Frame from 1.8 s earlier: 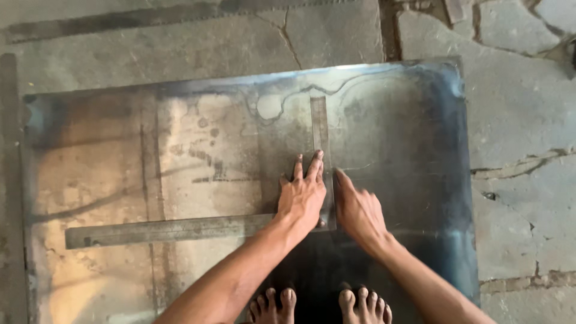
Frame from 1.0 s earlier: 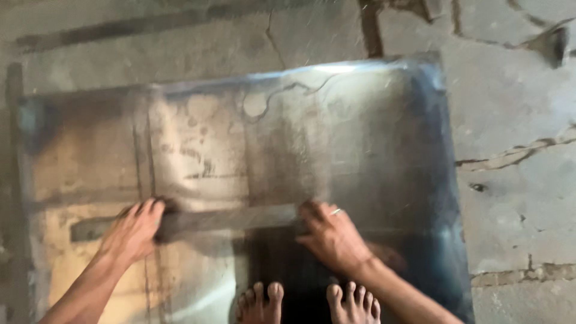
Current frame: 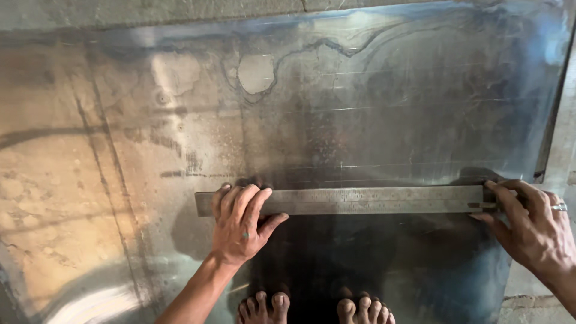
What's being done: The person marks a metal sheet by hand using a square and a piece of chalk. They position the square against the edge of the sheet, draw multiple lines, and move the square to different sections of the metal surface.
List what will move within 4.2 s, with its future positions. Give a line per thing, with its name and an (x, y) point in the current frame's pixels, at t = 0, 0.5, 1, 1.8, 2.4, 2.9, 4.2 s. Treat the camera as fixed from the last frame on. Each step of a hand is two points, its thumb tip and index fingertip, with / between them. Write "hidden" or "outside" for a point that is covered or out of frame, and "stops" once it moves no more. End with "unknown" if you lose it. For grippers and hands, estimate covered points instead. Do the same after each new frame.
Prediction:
L-shaped steel square: (405, 200) (406, 216) (408, 233) (307, 172) (313, 119) (312, 118) (320, 119)
thin chalk marker: (536, 207) (424, 187) (492, 214) (354, 292) (406, 263) (415, 197) (402, 147)
left hand: (286, 216)/(267, 189) (291, 224)/(273, 199) (308, 238)/(292, 213) (282, 192)/(269, 168) (280, 138)/(282, 107) (284, 135)/(287, 104) (289, 138)/(292, 107)
right hand: (483, 219)/(494, 184) (399, 210)/(380, 196) (488, 238)/(474, 209) (357, 298)/(352, 275) (410, 274)/(409, 246) (416, 207)/(421, 192) (403, 159)/(409, 148)

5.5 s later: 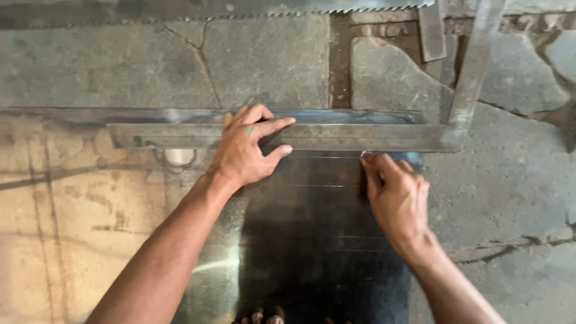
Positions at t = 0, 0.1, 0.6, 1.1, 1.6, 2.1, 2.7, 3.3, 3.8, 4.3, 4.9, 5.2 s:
L-shaped steel square: (315, 138) (324, 137) (320, 142) (320, 146) (307, 166) (307, 165) (310, 167) (315, 168) (317, 170) (318, 169) (321, 173) (324, 172)
thin chalk marker: (365, 157) (363, 158) (354, 161) (353, 195) (352, 227) (350, 258) (390, 187) (383, 187) (378, 188) (372, 189) (364, 191) (365, 188)
left hand: (289, 152)/(293, 124) (291, 151)/(295, 121) (292, 157)/(296, 129) (294, 154)/(297, 127) (292, 178)/(292, 153) (288, 178)/(289, 153) (292, 179)/(293, 154) (295, 181)/(296, 155) (298, 183)/(297, 158) (300, 180)/(300, 156) (302, 185)/(301, 160) (302, 185)/(302, 160)
right hand: (367, 164)/(371, 160) (370, 196)/(369, 197) (356, 168)/(359, 160) (345, 254)/(343, 248) (348, 282)/(347, 275) (355, 264)/(354, 256) (390, 192)/(394, 185) (372, 234)/(373, 227) (378, 194)/(382, 188) (361, 223)/(364, 217) (365, 196)/(368, 189) (362, 204)/(367, 203)

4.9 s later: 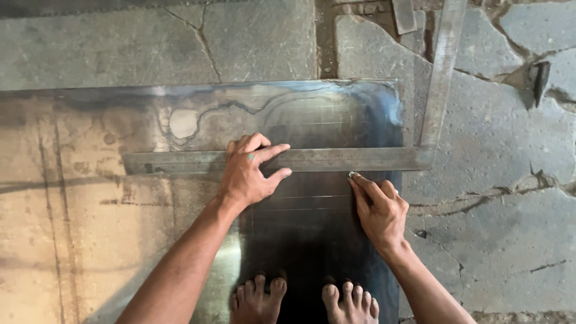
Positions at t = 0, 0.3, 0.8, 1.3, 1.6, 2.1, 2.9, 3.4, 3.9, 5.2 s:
L-shaped steel square: (308, 160) (311, 159) (313, 162) (323, 157) (268, 192) (258, 186) (259, 184) (263, 186) (244, 194) (255, 185)
thin chalk marker: (353, 176) (353, 173) (345, 178) (373, 180) (391, 182) (365, 179) (365, 183) (364, 183) (393, 197) (355, 182)
left hand: (289, 174)/(287, 148) (289, 174)/(288, 148) (293, 175)/(291, 149) (302, 173)/(299, 145) (250, 209)/(243, 172) (234, 198)/(219, 174) (240, 198)/(227, 171) (267, 191)/(249, 155) (347, 167)/(351, 87) (238, 197)/(223, 173)
right hand: (353, 182)/(357, 175) (351, 189)/(356, 188) (346, 183)/(349, 177) (343, 220)/(355, 192) (352, 205)/(361, 170) (333, 196)/(339, 170) (335, 194)/(341, 169) (335, 196)/(341, 172) (367, 200)/(368, 174) (333, 196)/(338, 172)

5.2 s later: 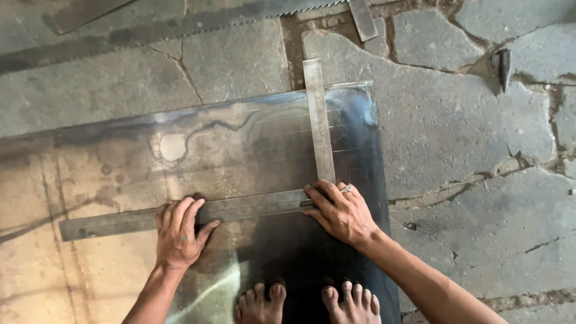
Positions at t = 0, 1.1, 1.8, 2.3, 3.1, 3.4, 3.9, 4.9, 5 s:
L-shaped steel square: (229, 210) (245, 208) (224, 212) (237, 214) (241, 210) (241, 211) (225, 220) (232, 217) (243, 210)
thin chalk marker: (328, 196) (336, 195) (330, 194) (326, 193) (337, 196) (339, 198) (341, 200) (359, 185) (334, 195)
left hand: (217, 223)/(199, 201) (250, 222)/(232, 183) (323, 178)/(316, 117) (267, 223)/(254, 184) (226, 226)/(207, 203) (226, 226)/(210, 202) (323, 181)/(313, 125) (303, 203)/(288, 164) (259, 226)/(244, 192)
right hand: (308, 212)/(309, 187) (313, 211)/(315, 186) (342, 137)/(336, 108) (318, 210)/(316, 184) (315, 212)/(318, 187) (317, 214)/(320, 188) (318, 216)/(321, 190) (334, 201)/(328, 179) (318, 215)/(317, 189)

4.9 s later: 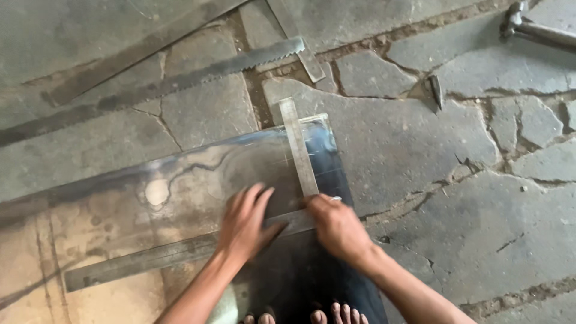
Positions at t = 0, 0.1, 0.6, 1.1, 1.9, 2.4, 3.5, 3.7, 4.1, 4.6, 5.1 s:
L-shaped steel square: (218, 243) (228, 236) (234, 240) (232, 243) (239, 242) (224, 252) (252, 251) (298, 227) (312, 227) (314, 229) (301, 231)
thin chalk marker: (332, 199) (312, 211) (322, 217) (322, 221) (325, 219) hidden (362, 220) (410, 196) (428, 200) (430, 208) (319, 195)
left hand: (285, 224)/(267, 188) (245, 253)/(229, 219) (212, 260)/(194, 239) (210, 262)/(192, 241) (243, 245)/(226, 212) (314, 202)/(298, 139) (199, 274)/(179, 254) (248, 256)/(229, 233) (255, 255)/(239, 231) (258, 258)/(241, 233) (259, 260)/(244, 236)
right hand: (312, 217)/(305, 197) (299, 232)/(296, 208) (304, 234)/(305, 209) (302, 236)/(303, 211) (303, 235)/(304, 211) (333, 202)/(330, 184) (330, 244)/(331, 221) (369, 221)/(373, 197) (388, 225)/(391, 196) (385, 222)/(385, 197) (307, 216)/(294, 214)

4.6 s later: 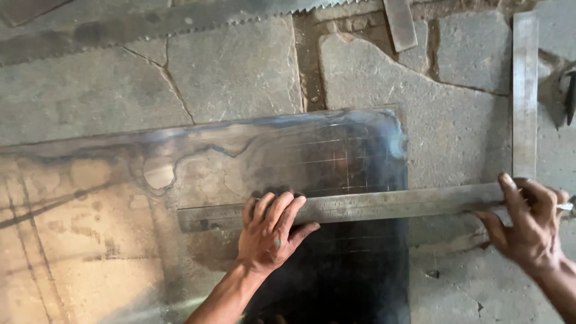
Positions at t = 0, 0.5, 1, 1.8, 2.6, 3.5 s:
L-shaped steel square: (387, 204) (374, 206) (381, 204) (394, 168) (390, 172) (258, 74)
thin chalk marker: (556, 207) (412, 168) (465, 175) (536, 165) (424, 131) (359, 25)
left hand: (315, 227)/(300, 197) (316, 229)/(300, 198) (316, 224)/(300, 196) (323, 194)/(305, 161) (326, 192)/(307, 161) (321, 193)/(304, 182)
right hand: (474, 209)/(486, 181) (389, 191)/(371, 185) (424, 203)/(415, 181) (457, 185)/(470, 145) (416, 161)/(384, 153) (317, 106)/(335, 61)

